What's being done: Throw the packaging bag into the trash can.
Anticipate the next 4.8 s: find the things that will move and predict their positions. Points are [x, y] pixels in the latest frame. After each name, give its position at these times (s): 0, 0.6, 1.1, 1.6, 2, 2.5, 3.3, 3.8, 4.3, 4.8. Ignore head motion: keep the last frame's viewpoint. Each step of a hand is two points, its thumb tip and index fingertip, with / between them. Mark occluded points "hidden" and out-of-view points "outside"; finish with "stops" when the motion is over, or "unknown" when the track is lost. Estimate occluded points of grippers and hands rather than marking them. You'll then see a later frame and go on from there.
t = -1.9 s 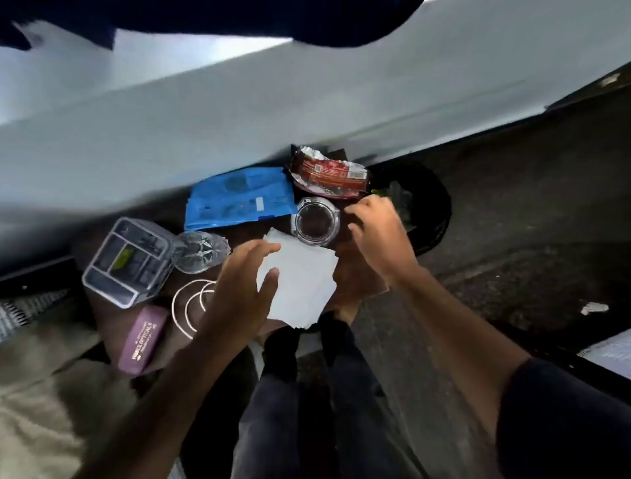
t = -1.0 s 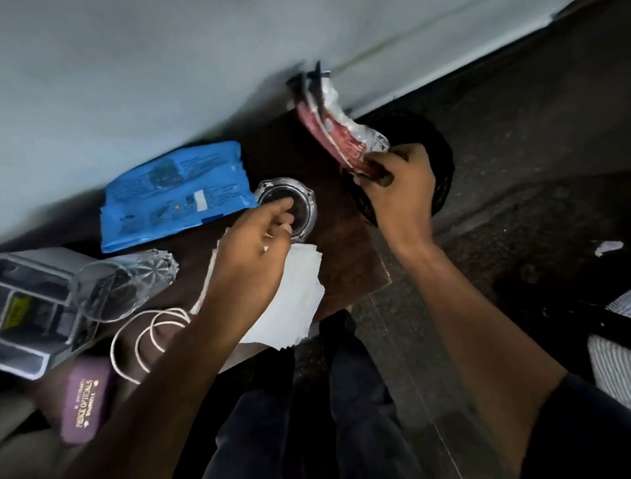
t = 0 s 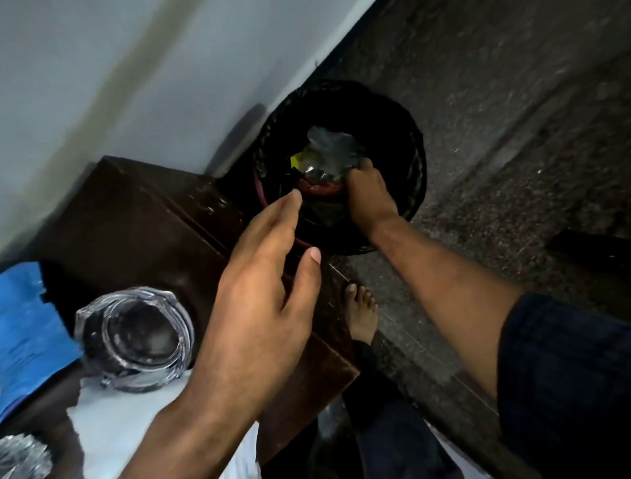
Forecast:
red foil snack wrapper: [321, 184] [292, 183] [292, 183] [292, 183] [292, 183] [292, 183] [292, 183] hidden hidden hidden
blue packaging bag: [22, 336] [22, 336] [22, 336] [22, 336] outside outside [347, 164] [328, 175] [328, 177] [293, 191]
left hand: [315, 248]/[294, 186] [301, 258]/[287, 197] outside outside outside outside [246, 298]/[140, 198] unknown
right hand: [356, 192]/[350, 177] [354, 168]/[348, 154] outside outside [6, 393]/outside outside [370, 179]/[359, 162] [342, 195]/[334, 184] [342, 199]/[336, 190] [293, 167]/[296, 164]

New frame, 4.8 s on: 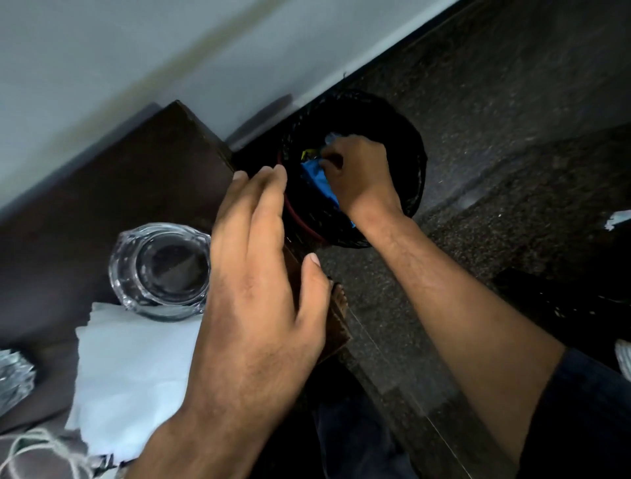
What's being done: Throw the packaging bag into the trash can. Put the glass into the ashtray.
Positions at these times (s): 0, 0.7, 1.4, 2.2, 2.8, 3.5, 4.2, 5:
round glass ashtray: [163, 271] [163, 271] [163, 271] [163, 271] [161, 272] [159, 246] [96, 197] [96, 200]
left hand: [311, 256]/[275, 168] outside outside outside outside [49, 432]/outside outside outside
right hand: [326, 157]/[327, 155] [11, 294]/outside outside outside [136, 332]/[112, 223] [141, 309]/[111, 201] [76, 271]/[42, 137] outside

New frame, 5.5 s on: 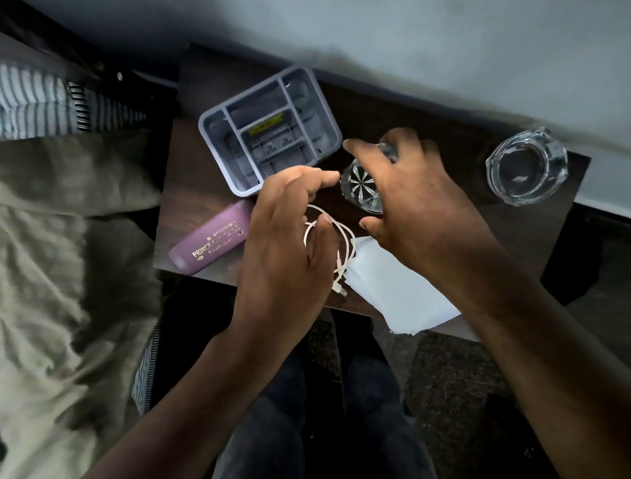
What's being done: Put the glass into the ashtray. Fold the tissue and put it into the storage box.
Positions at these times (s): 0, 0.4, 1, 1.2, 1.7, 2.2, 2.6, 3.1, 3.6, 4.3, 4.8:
clear drinking glass: [369, 180] [393, 174] [590, 173] [581, 175] [558, 161] [567, 158] stops
gray compartment storage box: [270, 130] [270, 130] [270, 130] [270, 130] [270, 130] [270, 130] [270, 130] [273, 127] [407, 127] [454, 131] [449, 123]
left hand: [316, 221]/[327, 179] [342, 226]/[338, 170] [459, 223]/[464, 173] [465, 227]/[469, 180] [463, 226]/[465, 184] [429, 224]/[435, 185] [273, 216]/[279, 171] [230, 160]/[235, 154] [346, 98]/[339, 116] [400, 82]/[442, 127] [381, 81]/[391, 122]
right hand: [365, 218]/[350, 133] [396, 205]/[379, 132] [592, 204]/outside [581, 206]/[619, 130] [571, 192]/[602, 112] [537, 176]/[601, 71] [356, 140]/[364, 91] [339, 165]/[313, 118] [446, 194]/[436, 140] [472, 203]/[463, 148] [466, 186]/[476, 143]

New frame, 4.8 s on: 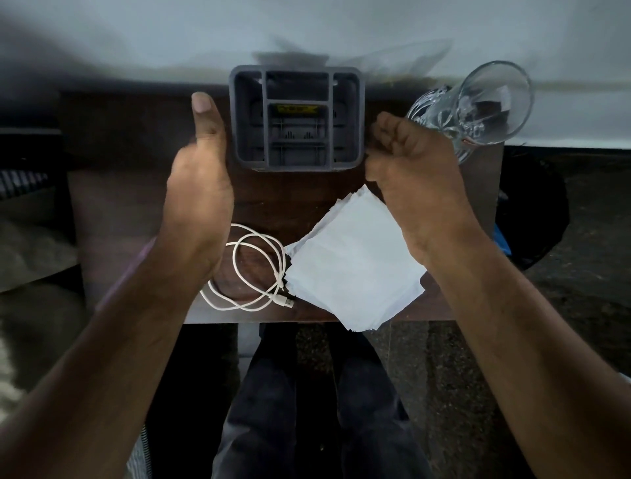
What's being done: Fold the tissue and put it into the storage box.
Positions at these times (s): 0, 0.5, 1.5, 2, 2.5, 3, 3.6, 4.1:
stack of white tissues: [355, 259] [355, 259] [345, 260] [343, 268] [397, 246] [359, 207] [331, 207] [289, 205]
left hand: [202, 88]/[258, 123] [293, 259]/[322, 256] [292, 286]/[311, 271] [338, 311]/[319, 295] [355, 289]/[293, 271] [331, 222]/[335, 199] [291, 213]/[289, 191] [253, 169]/[277, 176]
right hand: [363, 169]/[365, 121] [392, 246]/[412, 209] [368, 246]/[385, 229] [346, 260]/[362, 239] [403, 245]/[393, 227] [388, 195]/[366, 149] [360, 196]/[340, 164] [284, 205]/[299, 176]

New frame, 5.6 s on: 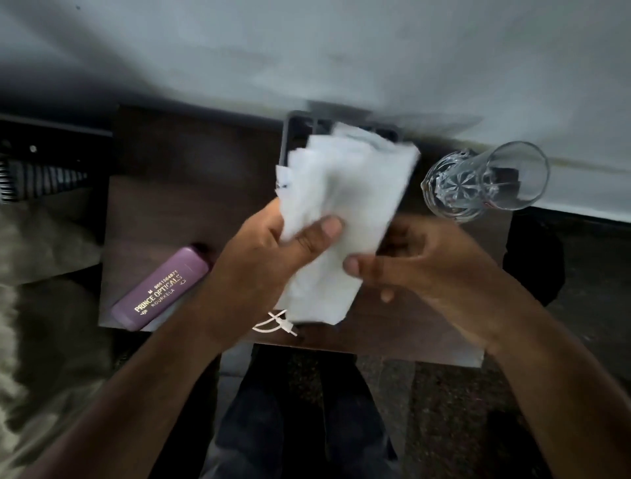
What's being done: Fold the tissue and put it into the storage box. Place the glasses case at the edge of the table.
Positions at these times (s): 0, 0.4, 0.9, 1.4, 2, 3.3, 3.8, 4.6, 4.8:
stack of white tissues: [340, 219] [411, 190] [390, 94] [340, 127] [312, 133] [291, 137] stops
purple glasses case: [160, 288] [160, 288] [160, 288] hidden hidden [150, 294] [168, 234] [191, 158] [196, 160]
left hand: [340, 223]/[340, 216] [351, 209]/[331, 157] [282, 164]/[288, 132] [254, 103]/[283, 120] [239, 102]/[272, 119] [81, 335]/[97, 327] [94, 261]/[108, 253] [123, 166]/[138, 168] [125, 212]/[150, 189]
right hand: [345, 267]/[344, 241] [377, 224]/[384, 208] [331, 131]/[339, 136] [305, 165]/[319, 159] [291, 166]/[312, 155] [181, 268]/[182, 240] [204, 240]/[212, 190] [220, 176]/[254, 119] [217, 223]/[214, 188]

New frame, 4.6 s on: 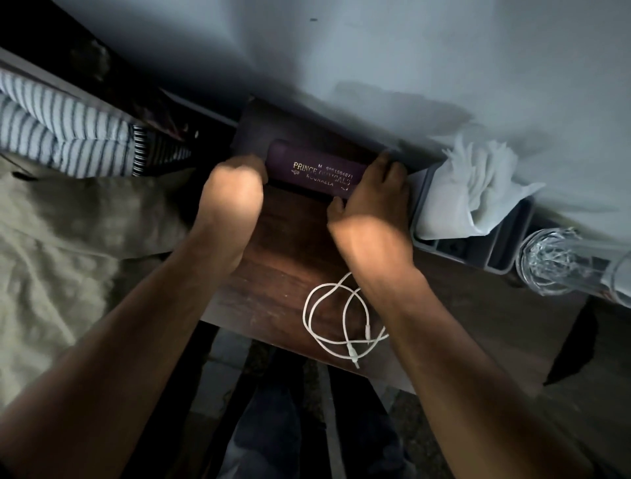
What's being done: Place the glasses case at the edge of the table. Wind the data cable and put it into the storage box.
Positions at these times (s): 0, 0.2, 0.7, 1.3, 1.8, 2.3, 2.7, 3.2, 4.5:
white data cable: [343, 320] [343, 320] [354, 313] [404, 306] [408, 304] [415, 301] [399, 295] [475, 322] [465, 338]
left hand: [262, 167]/[275, 173] [265, 219]/[282, 196] [331, 318]/[315, 289] [368, 312]/[371, 305] [406, 335]/[418, 317] [419, 321]/[426, 315] [411, 343]/[415, 335] [526, 326]/[527, 340] [447, 260]/[470, 288]
right hand: [341, 196]/[389, 150] [342, 248]/[345, 211] [381, 340]/[385, 351] [432, 320]/[430, 312] [417, 327]/[417, 344] [457, 335]/[451, 325] [414, 338]/[413, 332] [552, 351]/[543, 304] [464, 395]/[449, 393]

